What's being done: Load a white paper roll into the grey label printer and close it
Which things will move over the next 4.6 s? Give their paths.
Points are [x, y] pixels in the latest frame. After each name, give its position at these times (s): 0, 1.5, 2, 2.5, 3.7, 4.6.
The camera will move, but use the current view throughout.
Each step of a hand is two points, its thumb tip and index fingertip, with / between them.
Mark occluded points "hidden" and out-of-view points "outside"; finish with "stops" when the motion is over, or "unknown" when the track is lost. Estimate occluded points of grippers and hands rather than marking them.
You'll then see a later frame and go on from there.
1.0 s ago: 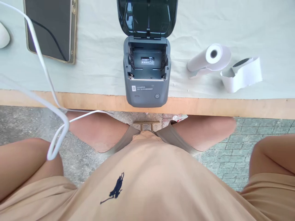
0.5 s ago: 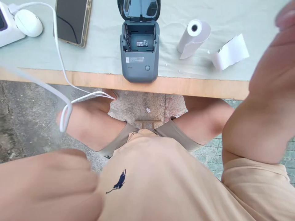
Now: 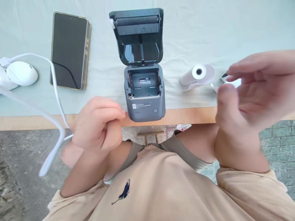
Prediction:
grey label printer: [144, 89] [144, 89] [144, 89] [144, 89] [147, 92] [156, 94]
thick white paper roll: [195, 76] [150, 109] [139, 120] hidden [180, 74] [158, 92]
right hand: [215, 94]/[226, 74] [155, 129]/[157, 115] unknown

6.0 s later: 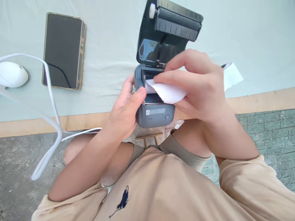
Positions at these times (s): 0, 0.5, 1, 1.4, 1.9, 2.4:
grey label printer: [155, 92] [148, 89] [162, 95] [158, 99] [160, 97] [165, 97]
thick white paper roll: [159, 87] [151, 91] [162, 100] [158, 123] [161, 116] [160, 111]
left hand: [144, 83]/[148, 73] [156, 100]/[144, 75] [160, 121]/[141, 64] [151, 106]/[148, 76] [129, 78]/[155, 77] [133, 76]/[160, 80]
right hand: [161, 90]/[160, 85] [162, 105]/[164, 90] unknown

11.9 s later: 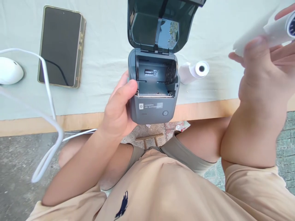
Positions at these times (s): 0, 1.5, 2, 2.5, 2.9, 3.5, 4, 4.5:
thick white paper roll: [195, 72] hidden hidden [171, 70] [160, 80] [151, 89] [153, 92] [155, 117]
thin white label roll with black core: [266, 33] hidden [230, 52] stops
left hand: [133, 78]/[148, 71] [130, 78]/[152, 69] [132, 79]/[148, 72] [137, 79]/[148, 71] [135, 81]/[146, 71] [142, 92]/[143, 72] [143, 99]/[144, 75] [128, 93]/[143, 74]

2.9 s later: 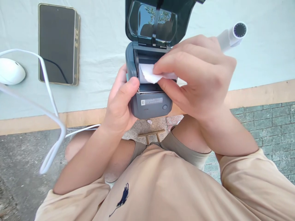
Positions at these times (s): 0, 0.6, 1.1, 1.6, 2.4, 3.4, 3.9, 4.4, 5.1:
grey label printer: [150, 77] [143, 75] [147, 77] [146, 78] [148, 78] [156, 79] [159, 84] [151, 80] [152, 79]
thick white paper roll: [154, 72] [145, 81] [149, 85] [150, 109] [150, 107] [160, 82] [165, 87] [228, 39] [192, 67]
left hand: [129, 74]/[141, 64] [136, 85]/[138, 65] [139, 92]/[139, 68] [123, 86]/[138, 67] [114, 66]/[147, 65] [134, 74]/[155, 69] [147, 87]/[157, 73] [129, 73]/[151, 64] [130, 72]/[152, 71]
right hand: [161, 69]/[157, 75] [152, 95]/[151, 60] [179, 63]/outside [169, 81]/[165, 31] [162, 84]/[159, 44] unknown

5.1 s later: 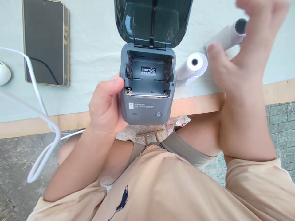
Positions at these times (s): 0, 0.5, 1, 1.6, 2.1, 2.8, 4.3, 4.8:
grey label printer: [148, 80] [148, 79] [151, 80] [143, 78] [150, 78] [148, 83] [159, 86] [147, 83]
thin white label roll with black core: [229, 36] [261, 27] [215, 47] [142, 79] [152, 89] [152, 115] [160, 90] [260, 34]
left hand: [123, 73]/[147, 71] [122, 75]/[144, 67] [142, 88]/[144, 66] [138, 94]/[140, 70] [144, 111]/[141, 64] [140, 102]/[140, 65] [138, 88]/[152, 59] [114, 77]/[144, 63]
right hand: [214, 50]/[239, 2] [264, 25]/[260, 0] unknown

